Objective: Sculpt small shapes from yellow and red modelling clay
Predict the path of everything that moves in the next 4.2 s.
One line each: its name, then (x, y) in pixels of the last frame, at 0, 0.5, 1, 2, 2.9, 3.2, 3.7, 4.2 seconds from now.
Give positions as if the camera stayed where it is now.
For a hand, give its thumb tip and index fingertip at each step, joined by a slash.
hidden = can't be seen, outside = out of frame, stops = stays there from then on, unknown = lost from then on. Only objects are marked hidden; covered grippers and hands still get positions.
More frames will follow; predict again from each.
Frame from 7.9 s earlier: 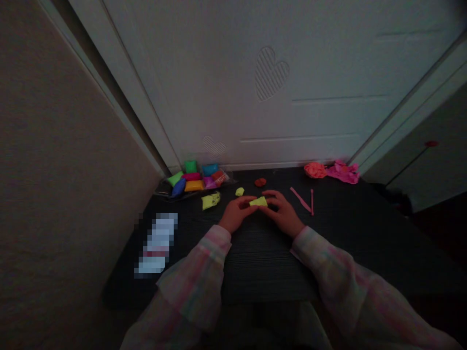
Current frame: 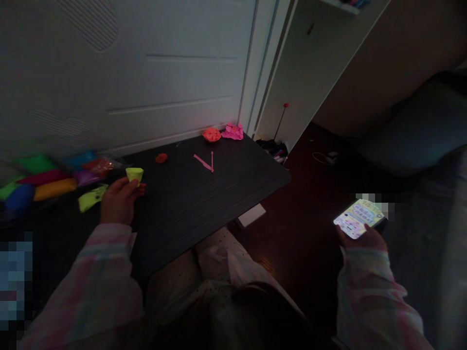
smartphone with lit screen: hidden (370, 222) (361, 228) (356, 226) (348, 219) stops

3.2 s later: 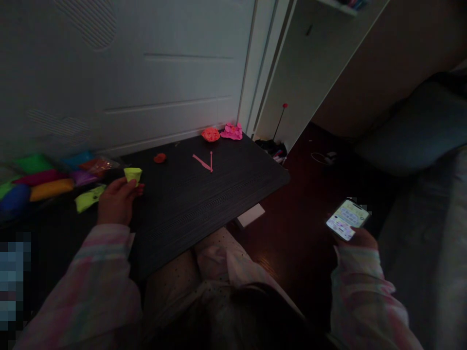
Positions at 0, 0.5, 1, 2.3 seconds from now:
smartphone with lit screen: (347, 220) (347, 219) (347, 222) (367, 236)
right hand: (350, 231)/(345, 214) (353, 229)/(346, 214) (362, 225)/(350, 214) (380, 239)/(377, 225)

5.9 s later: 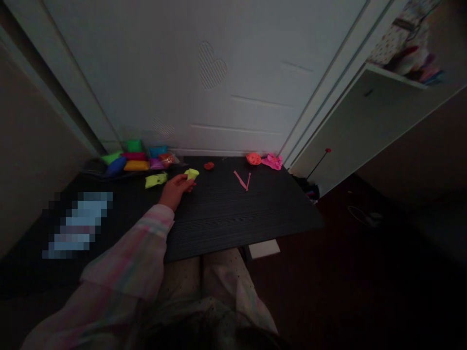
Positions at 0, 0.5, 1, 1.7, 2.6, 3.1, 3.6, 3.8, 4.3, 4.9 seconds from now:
tapered piece of yellow clay: (191, 175) (191, 178) (200, 178) (204, 178) stops
left hand: (195, 181)/(192, 178) (197, 186)/(190, 179) (203, 185)/(202, 178) stops

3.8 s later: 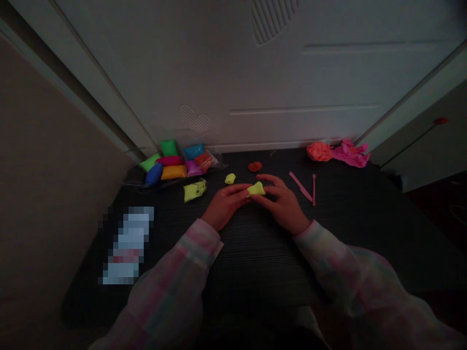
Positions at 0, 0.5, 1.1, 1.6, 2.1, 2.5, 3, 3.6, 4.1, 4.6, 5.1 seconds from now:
left hand: (249, 193)/(251, 186) (251, 195)/(252, 185) (251, 194)/(250, 186) (252, 197)/(253, 190) (252, 196)/(252, 187) (254, 199)/(254, 192) (254, 199)/(254, 194) (249, 195)/(252, 188) (244, 190)/(244, 183) (251, 200)/(250, 189) (251, 205)/(251, 196)
right hand: (254, 198)/(253, 195) (254, 197)/(253, 191) (255, 197)/(253, 191) (255, 195)/(252, 194) (258, 194)/(259, 180) (256, 196)/(255, 190) (256, 197)/(256, 193) (259, 195)/(257, 191) (260, 188)/(261, 181) (251, 201)/(250, 193) (249, 205)/(248, 199)

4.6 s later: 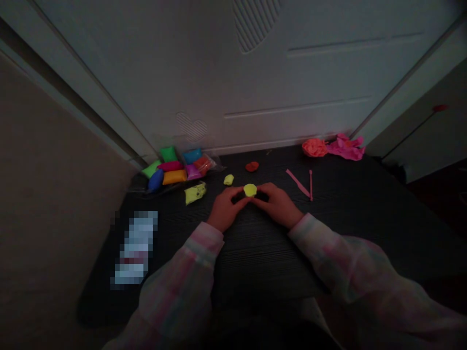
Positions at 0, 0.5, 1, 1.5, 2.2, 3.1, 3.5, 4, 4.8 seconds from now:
left hand: (250, 199)/(249, 189) (250, 204)/(250, 195) (250, 201)/(248, 192) (246, 194)/(236, 180) (248, 193)/(248, 192) (247, 193)/(247, 192) (248, 195)/(248, 191) stops

